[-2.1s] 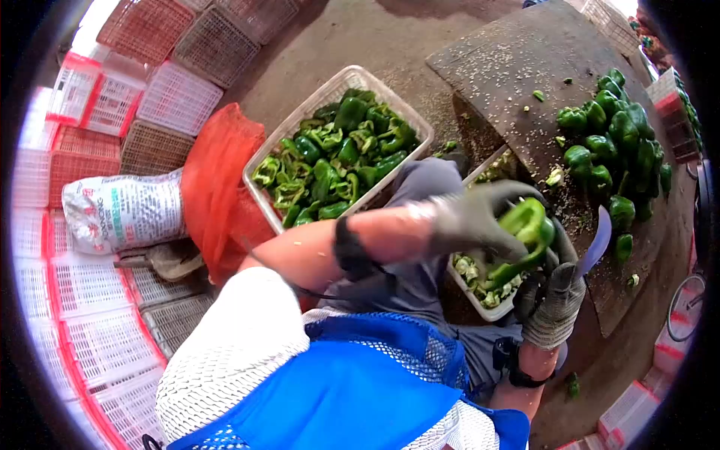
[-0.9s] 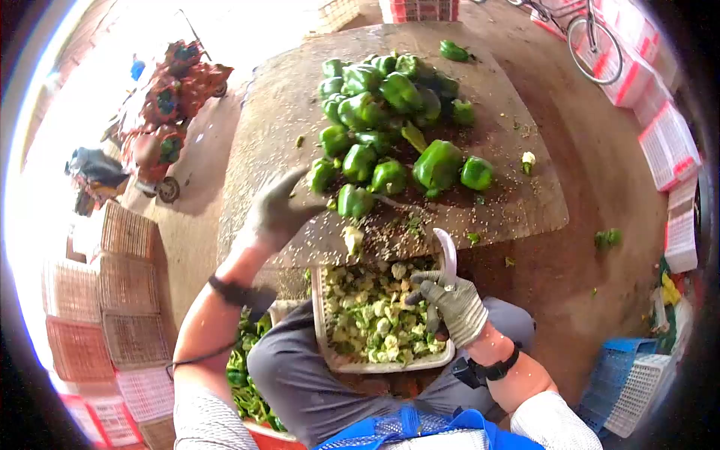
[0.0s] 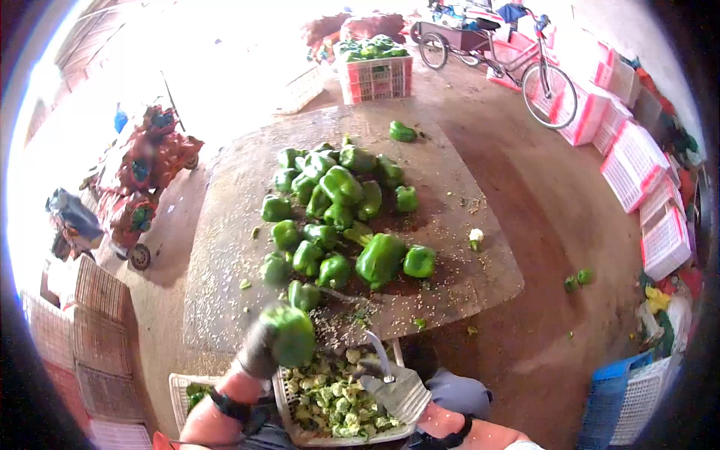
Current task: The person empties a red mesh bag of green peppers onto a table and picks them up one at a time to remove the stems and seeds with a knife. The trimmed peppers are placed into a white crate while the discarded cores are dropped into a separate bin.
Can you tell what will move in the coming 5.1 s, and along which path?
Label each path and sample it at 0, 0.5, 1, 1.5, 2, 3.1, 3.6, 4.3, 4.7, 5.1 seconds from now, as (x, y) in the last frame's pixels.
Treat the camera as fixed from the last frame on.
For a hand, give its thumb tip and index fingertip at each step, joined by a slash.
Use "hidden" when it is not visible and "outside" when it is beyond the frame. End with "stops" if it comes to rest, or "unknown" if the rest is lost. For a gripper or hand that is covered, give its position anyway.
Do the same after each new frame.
curved knife: (381, 357) (334, 394) (316, 412) (305, 414) (314, 408) (294, 438) (306, 432) (327, 422) (325, 403) (324, 382)
green bell pepper: (289, 335) (292, 425) outside outside (260, 441) (268, 446) outside (273, 427) (243, 402) (224, 358)
left hand: (271, 320)/(291, 309) (280, 420)/(280, 387) outside/(285, 420) (244, 445)/(277, 419) (231, 428)/(263, 415) outside/(242, 419) outside/(259, 424) (286, 441)/(270, 380) (228, 405)/(241, 346) (193, 338)/(230, 325)
right hand: (360, 381)/(362, 364) (306, 422)/(309, 393) (289, 437)/(297, 410) (286, 445)/(283, 420) (298, 429)/(301, 404) (308, 447)/(307, 421) (315, 432)/(313, 418) (325, 446)/(311, 419) (297, 420)/(285, 411) (307, 407)/(303, 393)

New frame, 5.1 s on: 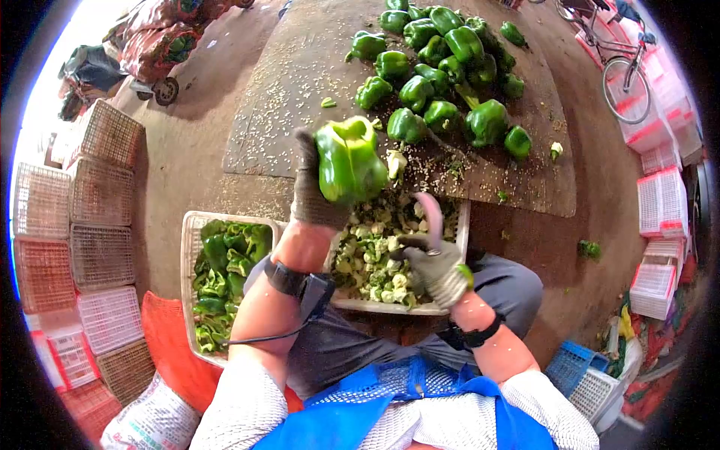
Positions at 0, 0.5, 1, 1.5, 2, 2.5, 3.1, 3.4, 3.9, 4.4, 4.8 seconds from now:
curved knife: (433, 223) (472, 186) (499, 189) hidden hidden hidden (440, 274) (439, 225) (458, 186) (452, 200) (447, 201)
green bell pepper: (350, 161) (433, 207) (455, 209) (487, 208) (504, 205) (509, 223) (408, 263) (408, 225) (421, 204) (425, 230) (421, 229)
left hand: (292, 135)/(356, 124) (432, 186)/(423, 182) (455, 203)/(440, 183) (414, 171)/(416, 169) (167, 337)/(162, 332) (253, 342)/(243, 329) (411, 242)/(406, 258) (414, 224)/(412, 226) (431, 242)/(426, 209) (428, 270)/(438, 241) (434, 270)/(439, 240)
right hand: (405, 251)/(399, 233) (438, 214)/(459, 158) (463, 217)/(466, 183) (504, 231)/(481, 210) (481, 242)/(473, 223) (491, 258)/(476, 237) (405, 285)/(420, 240) (415, 250)/(426, 202) (432, 226)/(443, 167) (435, 229)/(424, 199) (429, 229)/(421, 205)

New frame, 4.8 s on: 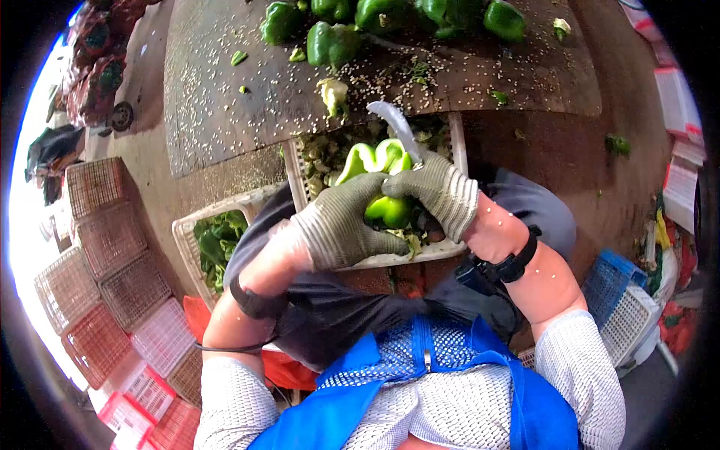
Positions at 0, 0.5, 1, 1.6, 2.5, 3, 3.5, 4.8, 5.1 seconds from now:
curved knife: (404, 133) (384, 152) (412, 145) (436, 117) (411, 282) (370, 249) (368, 255) (503, 157) (529, 154)
green bell pepper: (380, 180) (367, 203) (385, 191) (381, 143) (299, 257) (237, 344) (272, 333) hidden hidden
left hand: (402, 242)/(404, 194) (379, 262)/(378, 228) (387, 242)/(399, 201) (293, 183)/(314, 189) (269, 303)/(274, 251) (224, 350)/(229, 339) (255, 338)/(244, 337) (302, 46)/(279, 33) (465, 12)/outside
right hand: (383, 185)/(371, 147) (369, 218)/(361, 181) (396, 199)/(390, 171) (401, 157)/(385, 148) (414, 290)/(366, 292) (360, 264)/(349, 257) (359, 269)/(350, 255) (483, 190)/(457, 183) (519, 176)/(495, 170)

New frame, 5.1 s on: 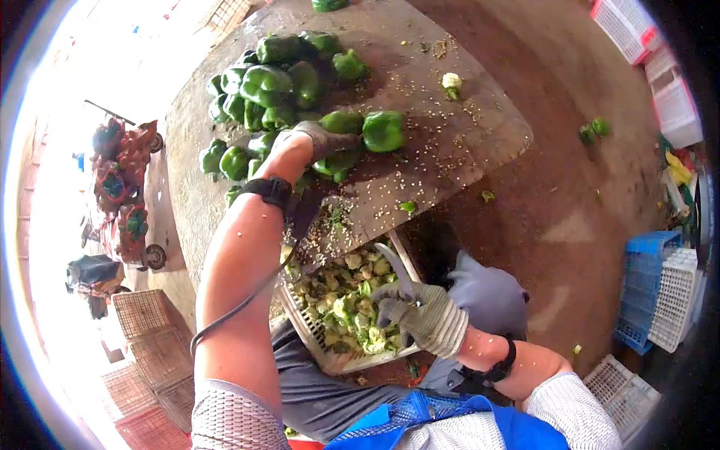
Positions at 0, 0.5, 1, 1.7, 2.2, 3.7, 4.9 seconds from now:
curved knife: (401, 273) (415, 266) (310, 314) (236, 297) (246, 277) (307, 193) (308, 405)
large green bell pepper: (340, 137) (310, 185) (290, 338) (224, 288) (245, 263) (285, 259) (270, 428)
left hand: (350, 145)/(326, 137) (324, 202)/(280, 162) (320, 367)/(274, 322) (219, 296)/(236, 282) (261, 286)/(264, 254) (287, 309)/(278, 298) (250, 436)/(270, 419)
right hand: (382, 302)/(374, 298) (388, 309)/(386, 286) (291, 370)/(301, 278) (238, 305)/(221, 270) (256, 284)/(235, 249) (294, 227)/(294, 221) (307, 425)/(288, 404)

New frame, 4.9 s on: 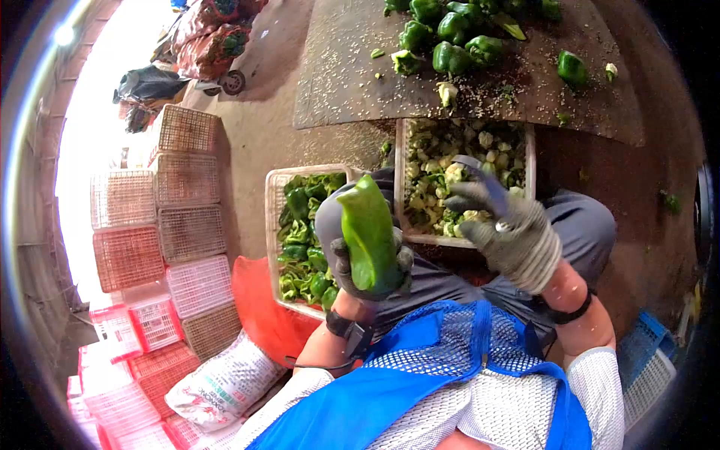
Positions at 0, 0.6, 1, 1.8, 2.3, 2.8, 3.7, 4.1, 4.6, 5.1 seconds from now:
curved knife: (493, 189) (457, 225) (460, 209) (482, 180) (493, 166) (467, 172) (524, 161) (519, 129) (528, 136) (531, 136)
large green bell pepper: (368, 236) (431, 246) (418, 230) (312, 238) (296, 308) (317, 290) hidden hidden hidden hidden
long green bell pepper: outside outside outside outside outside outside outside outside outside (479, 135)
left hand: (325, 243)/(383, 220) (406, 243)/(432, 227) (407, 234)/(403, 212) (302, 248)/(308, 223) (282, 312)/(292, 301) (326, 283)/(314, 279) (308, 267)/(287, 260) (420, 16)/outside outside (496, 148)/(479, 106)
right hand: (464, 225)/(456, 188) (472, 223)/(473, 194) (472, 214)/(464, 197) (485, 194)/(478, 185) (476, 193)/(473, 187) (451, 200)/(453, 192) (504, 182)/(498, 180) (510, 147)/(500, 146) (532, 144)/(519, 145) (521, 157)/(512, 143)

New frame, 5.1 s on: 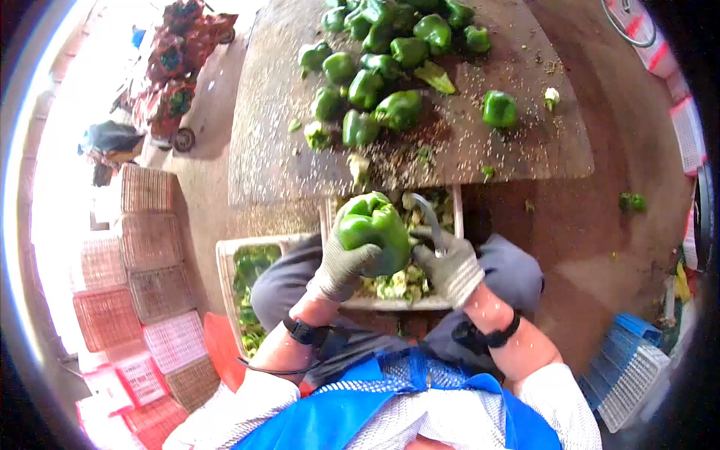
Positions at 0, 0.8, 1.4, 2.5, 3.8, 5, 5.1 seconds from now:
curved knife: (432, 222) (317, 306) (410, 266) (416, 174) (403, 189) (388, 200) (380, 200)
long green bell pepper: (374, 232) (288, 304) (329, 244) (341, 198) (282, 184) hidden hidden
green pepper piece with seed core: hidden hidden hidden hidden hidden (262, 183) (282, 166)
left hand: (383, 253)/(372, 200) (315, 318)/(246, 299) (318, 260)/(323, 207) (291, 171)/(347, 166) (253, 203)/(263, 169) (261, 214)/(257, 200) (281, 190)/(283, 172)
right hand: (419, 249)/(412, 231) (304, 325)/(306, 293) (386, 290)/(392, 250) (384, 211)/(388, 194) (393, 201)/(367, 202) (367, 224)/(371, 215) (359, 225)/(362, 214)

